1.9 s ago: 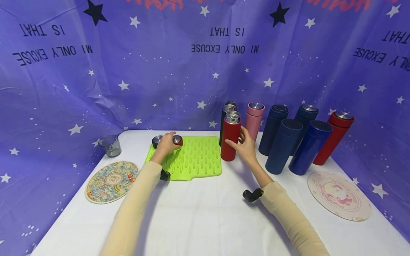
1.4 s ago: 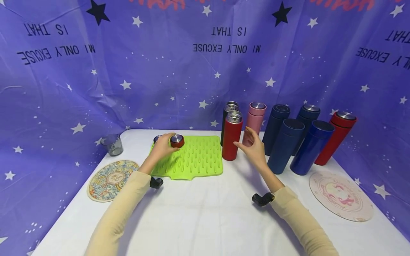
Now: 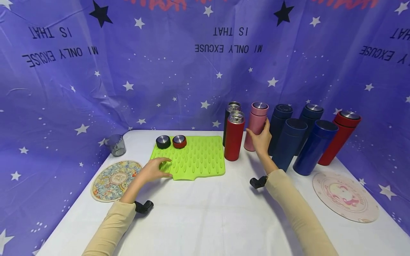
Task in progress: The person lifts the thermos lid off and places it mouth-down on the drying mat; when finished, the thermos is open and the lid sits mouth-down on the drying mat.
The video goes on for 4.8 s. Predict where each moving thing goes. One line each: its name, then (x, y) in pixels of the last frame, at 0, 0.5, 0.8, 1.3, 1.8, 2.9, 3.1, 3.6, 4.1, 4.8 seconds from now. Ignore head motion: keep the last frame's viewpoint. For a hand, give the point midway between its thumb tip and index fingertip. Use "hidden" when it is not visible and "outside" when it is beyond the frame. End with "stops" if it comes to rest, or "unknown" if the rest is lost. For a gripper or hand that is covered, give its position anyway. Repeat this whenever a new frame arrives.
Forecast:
pink thermos body: (254, 132) (254, 132) (253, 135) (255, 142) (249, 149) (235, 156) (234, 158) stops
pink thermos lid: (259, 108) (259, 109) (257, 111) (260, 114) (251, 119) (212, 150) (210, 153) (211, 153) (211, 155) (209, 150)
left hand: (170, 168) (170, 169) (170, 169) (169, 165) (185, 143) (212, 150) (214, 154) (214, 154) (213, 156) (213, 150)
right hand: (256, 123) (256, 123) (255, 125) (257, 132) (252, 139) (229, 157) (228, 158) stops

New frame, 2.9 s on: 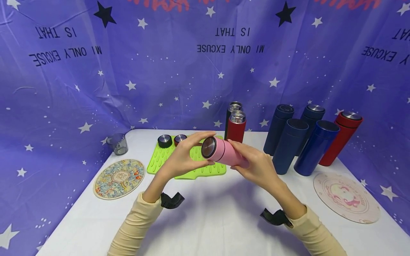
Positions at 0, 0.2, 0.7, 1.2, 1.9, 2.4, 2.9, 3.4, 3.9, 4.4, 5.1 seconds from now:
pink thermos body: (235, 155) (234, 157) (236, 158) (236, 159) (235, 158) (236, 162) (235, 159) (239, 164) (238, 161) (241, 157) (238, 160)
pink thermos lid: (213, 149) (211, 152) (212, 152) (212, 154) (210, 149) (210, 157) (211, 152) (215, 159) (212, 157) (210, 151) (212, 155)
left hand: (213, 149) (215, 153) (215, 153) (214, 155) (214, 149) (214, 160) (215, 152) (217, 164) (215, 160) (212, 149) (214, 159)
right hand: (230, 156) (229, 158) (231, 159) (231, 161) (230, 160) (230, 164) (231, 161) (235, 166) (233, 164) (231, 159) (232, 162)

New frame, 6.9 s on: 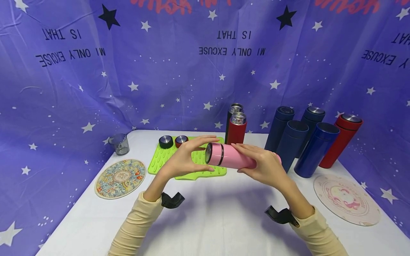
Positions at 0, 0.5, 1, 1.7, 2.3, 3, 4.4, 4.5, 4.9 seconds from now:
pink thermos body: (243, 159) (241, 158) (245, 155) (241, 159) (241, 150) (244, 151) (237, 151) stops
pink thermos lid: (214, 154) (214, 153) (214, 151) (214, 154) (205, 145) (192, 135) (198, 140) stops
left hand: (215, 155) (214, 156) (213, 149) (215, 156) (206, 146) (194, 136) (200, 140) stops
right hand: (235, 159) (235, 160) (235, 156) (235, 161) (243, 151) (243, 146) (240, 145) stops

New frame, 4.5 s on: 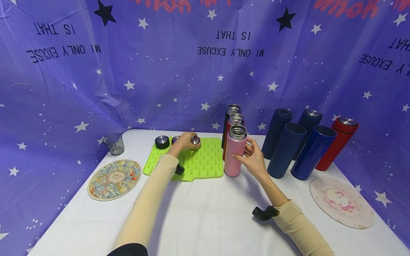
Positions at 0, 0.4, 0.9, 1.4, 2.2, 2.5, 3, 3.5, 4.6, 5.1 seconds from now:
pink thermos body: (235, 152) (234, 153) (235, 152) (238, 144) stops
matte navy thermos body: (284, 154) (284, 154) (284, 154) (284, 154) (284, 154) (284, 154) (285, 155) (284, 157) (249, 167) (238, 164)
matte navy thermos lid: (294, 132) (294, 132) (294, 132) (294, 132) (294, 132) (294, 132) (295, 132) (295, 132) (242, 139) (217, 152)
left hand: (197, 141) (195, 140) (182, 151) (170, 167) (170, 171) (170, 171) (170, 172) (177, 165) (206, 146) (212, 155)
right hand: (237, 147) (237, 147) (238, 147) (241, 149) (298, 145) (296, 146) (287, 148) (289, 148) (246, 159) (232, 165)

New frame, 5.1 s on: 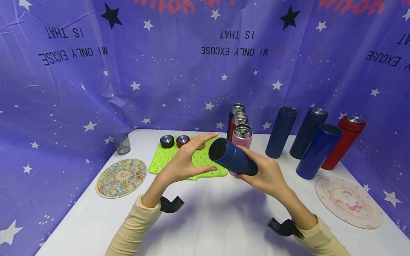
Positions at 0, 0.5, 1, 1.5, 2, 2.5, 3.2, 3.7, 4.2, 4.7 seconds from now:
matte navy thermos lid: (221, 151) (216, 163) (213, 162) (215, 156) (216, 161) (216, 161) (216, 159) (216, 156) (217, 161) (217, 158)
left hand: (216, 153) (220, 166) (217, 165) (218, 158) (217, 163) (219, 163) (219, 160) (218, 158) (218, 164) (219, 159)

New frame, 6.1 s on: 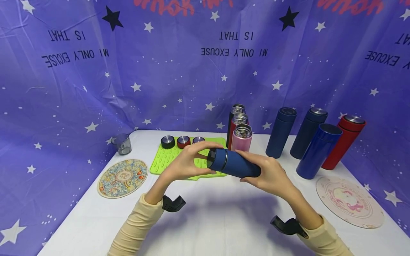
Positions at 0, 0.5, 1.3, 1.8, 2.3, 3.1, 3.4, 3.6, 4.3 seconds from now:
matte navy thermos body: (244, 165) (248, 164) (247, 155) (260, 154) (268, 149) (270, 141) (264, 137) (262, 135) (256, 129)
matte navy thermos lid: (217, 159) (216, 156) (205, 145) (209, 144) (212, 140) (215, 141) stops
left hand: (218, 161) (217, 156) (208, 145) (211, 145) (215, 141) stops
right hand: (238, 167) (239, 164) (249, 158) (257, 151) (267, 145) (273, 136) (267, 131) (264, 128) (257, 123)

